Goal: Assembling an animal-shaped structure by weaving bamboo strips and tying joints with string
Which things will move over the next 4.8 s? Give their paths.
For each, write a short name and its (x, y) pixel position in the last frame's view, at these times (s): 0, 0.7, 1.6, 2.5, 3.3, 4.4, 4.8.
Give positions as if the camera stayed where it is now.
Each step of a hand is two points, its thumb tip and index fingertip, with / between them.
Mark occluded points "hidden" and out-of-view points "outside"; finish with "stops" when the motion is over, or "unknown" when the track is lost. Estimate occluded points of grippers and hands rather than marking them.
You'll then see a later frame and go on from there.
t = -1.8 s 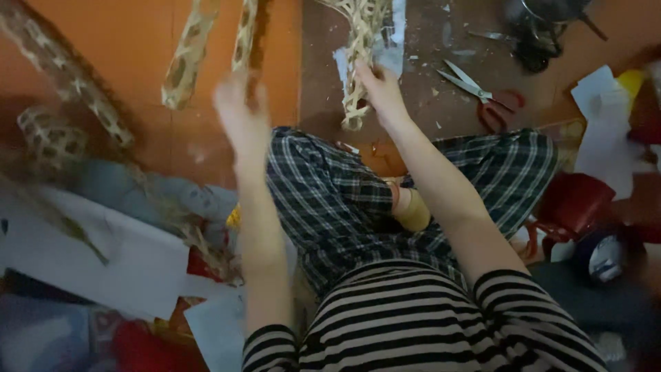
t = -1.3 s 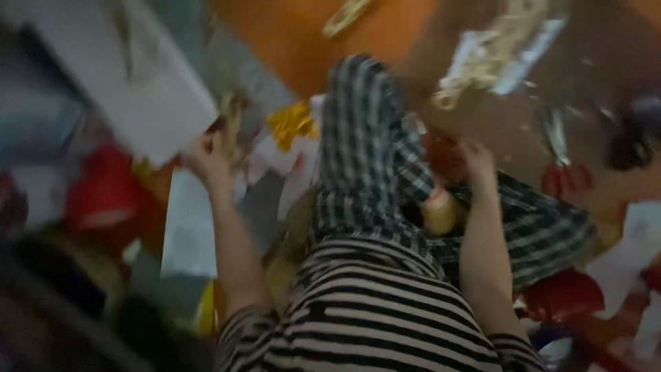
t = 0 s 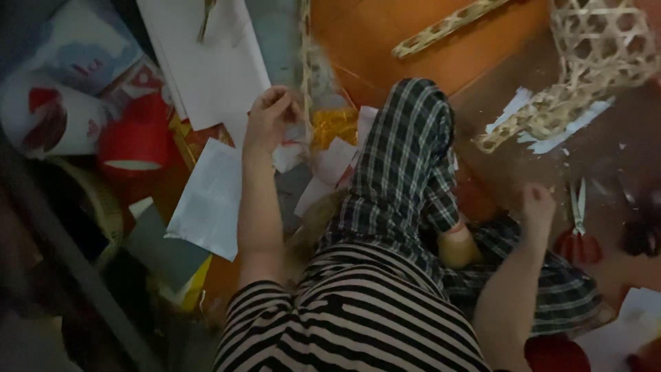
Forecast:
red-handled scissors: (577, 229) (574, 214) (449, 157) (478, 172) (522, 186) stops
thin bamboo strip: (289, 116) (414, 68) (416, 83) (449, 132) (469, 172) (457, 180) (486, 188)
left hand: (285, 92)/(290, 94) (394, 105)/(396, 109) (391, 111)/(391, 116) (414, 138)/(415, 139) (467, 164)/(472, 157) (442, 160)/(455, 162) (441, 183)/(447, 193)
right hand: (527, 187)/(524, 187) (564, 216)/(586, 228) (434, 171)/(438, 157) (473, 180)/(475, 167) (472, 178)/(477, 174) (466, 196)/(466, 195) (491, 188)/(495, 185)

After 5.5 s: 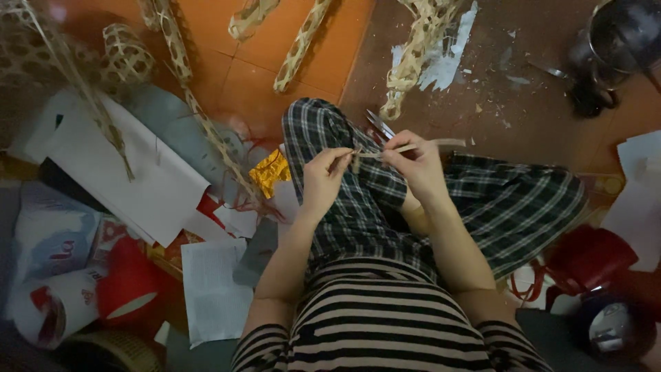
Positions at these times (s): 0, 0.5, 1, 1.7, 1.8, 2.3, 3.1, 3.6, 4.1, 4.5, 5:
thin bamboo strip: (398, 151) (396, 147) (432, 123) (424, 133) (426, 133) (424, 133) (416, 145) (416, 136) (405, 136) (390, 139) (370, 145)
left hand: (345, 154)/(351, 151) (366, 175)/(362, 184) (224, 138)/(221, 133) (373, 145)/(371, 140) (373, 150)/(375, 147) (376, 164)/(373, 150) (369, 147)/(365, 161) (374, 154)/(376, 164) (381, 161)/(387, 162) (379, 159)/(377, 167) (375, 156)/(375, 155)
right hand: (382, 155)/(385, 149) (373, 158)/(374, 157) (411, 130)/(417, 125) (397, 147)/(405, 143) (398, 148)/(404, 141) (396, 145)/(403, 139) (383, 164)/(391, 161) (391, 152)/(398, 147) (393, 148)/(397, 141) (381, 150)/(385, 136) (380, 144)/(379, 130)

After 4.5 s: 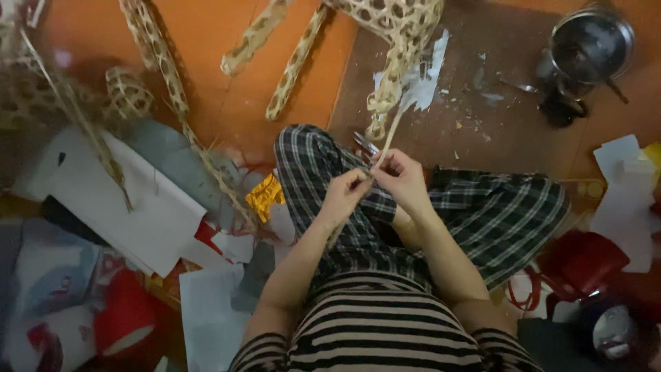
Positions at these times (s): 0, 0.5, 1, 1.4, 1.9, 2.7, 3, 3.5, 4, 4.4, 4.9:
woven bamboo animal frame: (393, 16) (393, 16) (393, 16) (393, 16) (393, 16) (393, 16) outside outside outside outside outside
thin bamboo strip: (379, 162) (361, 168) (345, 166) (352, 171) (363, 193) (416, 146) (421, 142) (422, 140) (419, 137) (418, 133) (410, 145)
left hand: (369, 181)/(367, 189) (365, 178)/(365, 177) (341, 161)/(346, 161) (348, 167)/(349, 170) (270, 194)/(279, 197) (377, 108)/(375, 105) (420, 90)/(415, 96) (425, 112)/(426, 99) (414, 123)/(421, 109) (422, 116)/(422, 104) (446, 79)/(408, 55)
right hand: (371, 173)/(374, 160) (370, 167)/(368, 154) (368, 184)/(364, 184) (365, 177)/(363, 177) (357, 161)/(357, 164) (425, 149)/(410, 145) (425, 148)/(414, 149) (422, 148)/(414, 148) (421, 147)/(411, 147) (423, 136)/(418, 139) (400, 156)/(411, 148)

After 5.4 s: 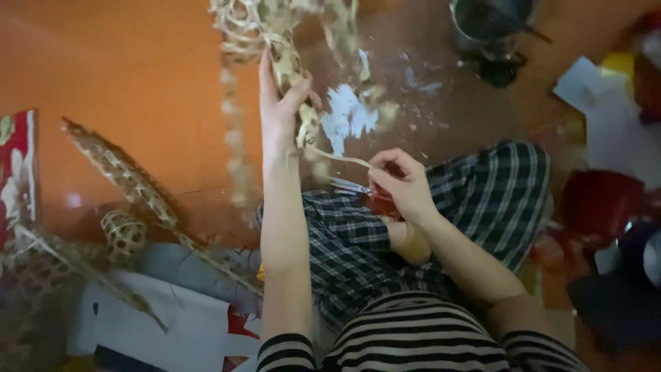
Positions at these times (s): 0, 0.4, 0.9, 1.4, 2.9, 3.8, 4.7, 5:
woven bamboo animal frame: (279, 26) (264, 109) (283, 108) (269, 114) (266, 105) (282, 91) (250, 106) (241, 79)
thin bamboo strip: (343, 159) (336, 196) (323, 180) (324, 206) (348, 201) (357, 188) (367, 178) (351, 164)
left hand: (306, 85)/(270, 45) (271, 168)/(278, 146) (284, 183)/(285, 156) (283, 184)/(285, 161) (317, 169)/(296, 138) (322, 162)/(301, 136) (331, 141)/(306, 121) (339, 95)/(291, 44)
right hand: (374, 173)/(373, 166) (356, 165)/(356, 165) (328, 187)/(325, 173) (338, 207)/(319, 198) (357, 195)/(346, 194) (366, 192)/(365, 191) (374, 176)/(372, 178) (366, 158)/(366, 141)

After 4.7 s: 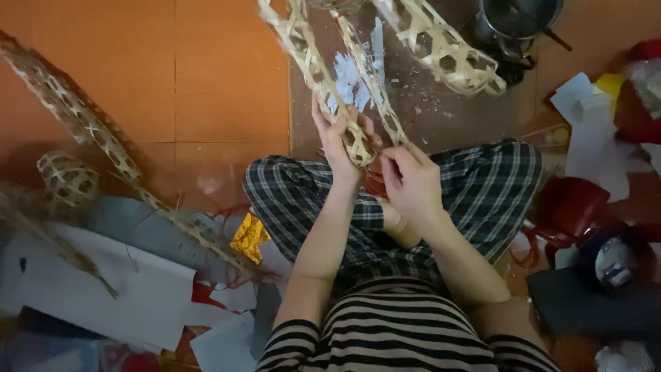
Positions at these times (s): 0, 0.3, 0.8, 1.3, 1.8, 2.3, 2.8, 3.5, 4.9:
woven bamboo animal frame: (346, 26) outside outside outside outside outside outside (356, 3) (351, 7)
thin bamboo strip: (376, 157) (363, 141) (401, 108) (418, 109) (416, 110) (419, 115) stops
left hand: (341, 114)/(314, 90) (358, 64)/outside (443, 50)/(407, 26) (428, 55)/(422, 59) (427, 72)/(413, 68) (433, 86)/(433, 75) (437, 86)/(438, 82) (430, 79)/(425, 75) (431, 81)/(425, 73)
right hand: (383, 156)/(381, 158) (380, 135)/(383, 117) (400, 119)/(401, 119) (421, 112)/(424, 111) (409, 117)/(420, 111) (416, 119)/(424, 108) (418, 122)/(422, 110) (419, 120)/(431, 120) (419, 114)/(429, 113)

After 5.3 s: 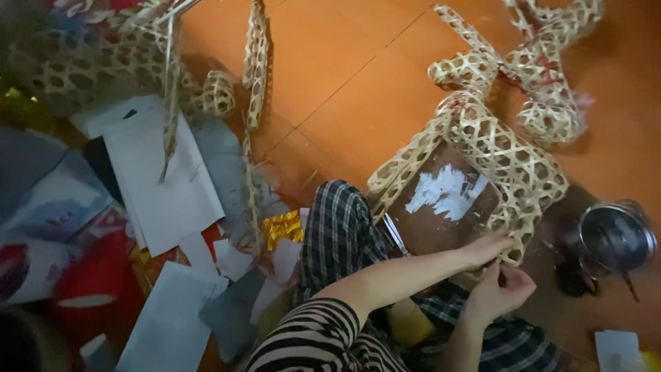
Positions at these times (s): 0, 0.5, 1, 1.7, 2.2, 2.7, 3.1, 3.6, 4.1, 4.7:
woven bamboo animal frame: (501, 155) (503, 155) (504, 157) (502, 153) (502, 154) (498, 152) (493, 150) (499, 151) (502, 154) (489, 147)
thin bamboo strip: (485, 271) (483, 277) (482, 273) (493, 267) (493, 265) (490, 262) (484, 263) (487, 267) (486, 264) (480, 253)
left hand: (515, 242)/(520, 246) (523, 245)/(524, 242) (522, 248)/(524, 247) (518, 245)/(521, 242) (519, 243)/(522, 240) (525, 238)/(512, 232) (515, 233)/(505, 226) (526, 236)/(518, 236) (518, 253)/(512, 253) (489, 240)/(491, 229)
right hand: (496, 262)/(510, 271) (504, 261)/(514, 274) (499, 258)/(507, 274) (496, 263)/(503, 261) (495, 263)/(502, 257) (495, 258)/(492, 257) (488, 254)/(496, 250) (496, 255)/(505, 260) (491, 261)/(502, 271) (475, 254)/(486, 261)

